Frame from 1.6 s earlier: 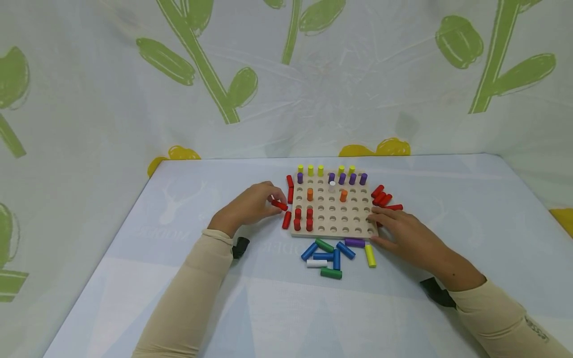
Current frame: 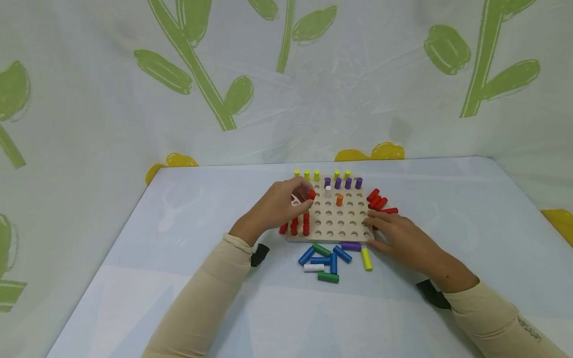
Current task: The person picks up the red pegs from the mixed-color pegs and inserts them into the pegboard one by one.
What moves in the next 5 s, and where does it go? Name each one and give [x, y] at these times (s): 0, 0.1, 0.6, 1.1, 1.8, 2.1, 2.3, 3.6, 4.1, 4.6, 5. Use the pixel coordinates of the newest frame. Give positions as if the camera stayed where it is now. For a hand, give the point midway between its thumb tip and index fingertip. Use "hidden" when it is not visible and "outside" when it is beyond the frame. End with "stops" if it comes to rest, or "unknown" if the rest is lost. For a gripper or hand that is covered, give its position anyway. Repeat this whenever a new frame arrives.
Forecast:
red wooden peg: [311, 195] [312, 197] [316, 206] [317, 213] [317, 215] stops
left hand: [311, 201] [312, 202] [316, 209] [317, 216] [316, 219] [316, 219] [317, 219] [317, 221] [317, 221] [307, 200] [292, 185]

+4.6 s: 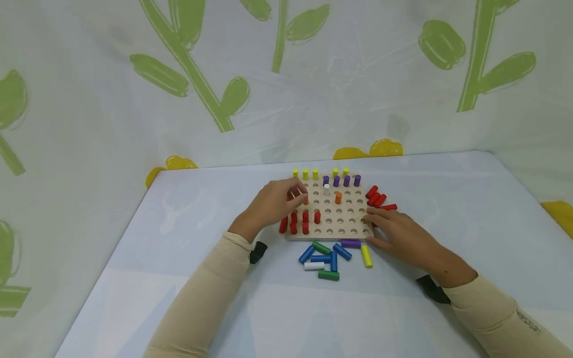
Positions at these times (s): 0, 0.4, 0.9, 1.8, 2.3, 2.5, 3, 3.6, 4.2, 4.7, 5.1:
red wooden peg: [284, 185] [284, 185] [284, 185] [284, 182] [283, 183] [281, 184] [278, 185] [276, 188] [287, 192] [299, 199] [303, 205]
left hand: [305, 198] [290, 185] [284, 183] [285, 185] [282, 186] [280, 187] [278, 189] [276, 190] [287, 195] [300, 202] [306, 207]

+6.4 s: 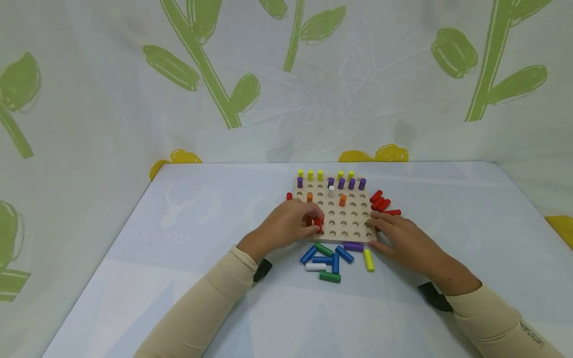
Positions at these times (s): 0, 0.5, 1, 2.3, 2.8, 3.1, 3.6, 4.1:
left hand: [320, 229] [320, 231] [320, 231] [303, 206] [287, 197] [285, 197] [287, 199] [288, 202]

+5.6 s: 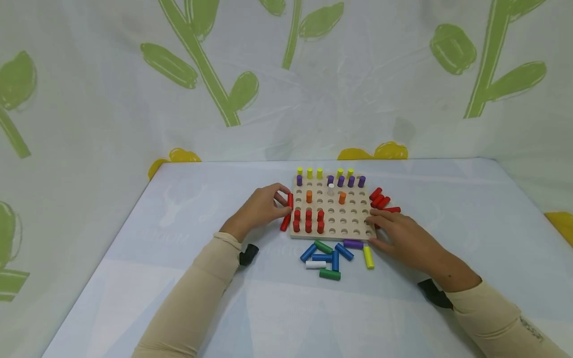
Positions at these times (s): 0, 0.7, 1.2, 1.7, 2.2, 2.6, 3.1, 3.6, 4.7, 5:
red wooden peg: [290, 200] [292, 201] [288, 195] [287, 185] [296, 185] [302, 188] [311, 198] [319, 206] [329, 206] [330, 208]
left hand: [289, 203] [292, 204] [288, 196] [287, 186] [297, 186] [303, 190] [312, 199] [319, 208] [331, 207] [332, 208]

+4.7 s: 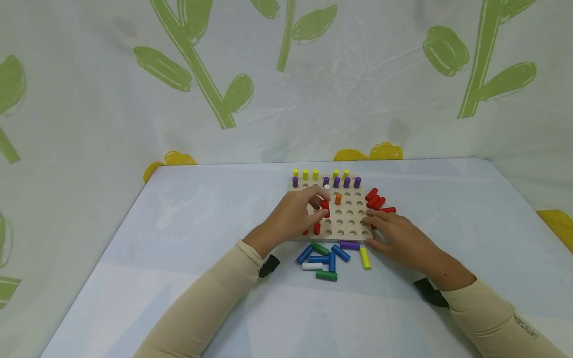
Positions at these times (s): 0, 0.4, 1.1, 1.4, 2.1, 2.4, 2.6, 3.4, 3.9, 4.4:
left hand: [327, 208] [328, 209] [328, 212] [328, 214] [328, 216] [329, 217] [329, 218] [331, 219] [311, 198] [293, 204]

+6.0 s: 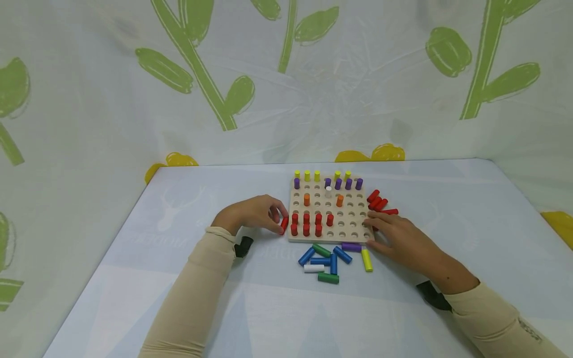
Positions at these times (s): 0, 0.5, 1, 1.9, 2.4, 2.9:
red wooden peg: [284, 225] [284, 225] [284, 225] [283, 216] [291, 203] [305, 202]
left hand: [283, 228] [282, 228] [282, 229] [283, 218] [293, 206] [306, 205]

